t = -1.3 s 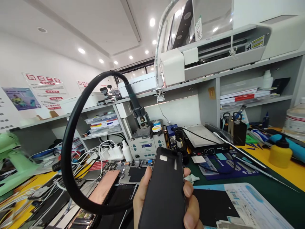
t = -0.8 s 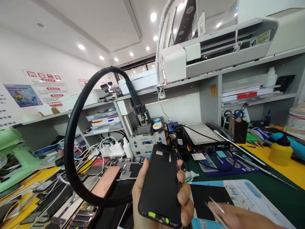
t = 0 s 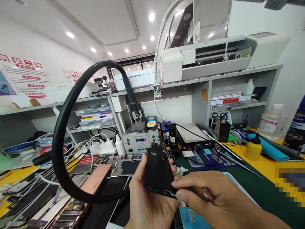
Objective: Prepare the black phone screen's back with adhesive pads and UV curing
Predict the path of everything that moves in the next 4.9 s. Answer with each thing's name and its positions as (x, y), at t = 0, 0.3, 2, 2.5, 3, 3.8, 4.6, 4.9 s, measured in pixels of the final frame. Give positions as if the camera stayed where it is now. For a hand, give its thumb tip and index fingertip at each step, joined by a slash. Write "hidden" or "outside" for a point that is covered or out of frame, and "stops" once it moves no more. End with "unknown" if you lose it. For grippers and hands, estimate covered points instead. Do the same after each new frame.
black phone screen: (159, 172) (160, 172) (161, 178) (162, 179) (163, 176) (173, 148) (180, 152) (176, 168)
metal tweezers: (206, 193) (203, 189) hidden hidden hidden (237, 149) (249, 164) (241, 222)
left hand: (150, 158)/(169, 157) (152, 158)/(167, 160) (151, 157)/(178, 157) (149, 156)/(176, 157) (152, 155)/(177, 157) (167, 162)/(182, 166) (169, 160)/(188, 167) (162, 158)/(183, 159)

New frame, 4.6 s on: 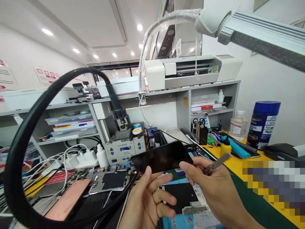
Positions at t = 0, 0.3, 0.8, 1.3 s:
black phone screen: (161, 159) (156, 176) (146, 179) (142, 179)
metal tweezers: (216, 165) (209, 222) (202, 170) (198, 145)
left hand: (151, 168)/(169, 174) (144, 167)/(164, 167) (149, 172)/(152, 163) (137, 163)/(150, 162)
right hand: (181, 164)/(190, 177) (184, 188)/(170, 181) (188, 173)/(180, 168) (189, 144)/(189, 158)

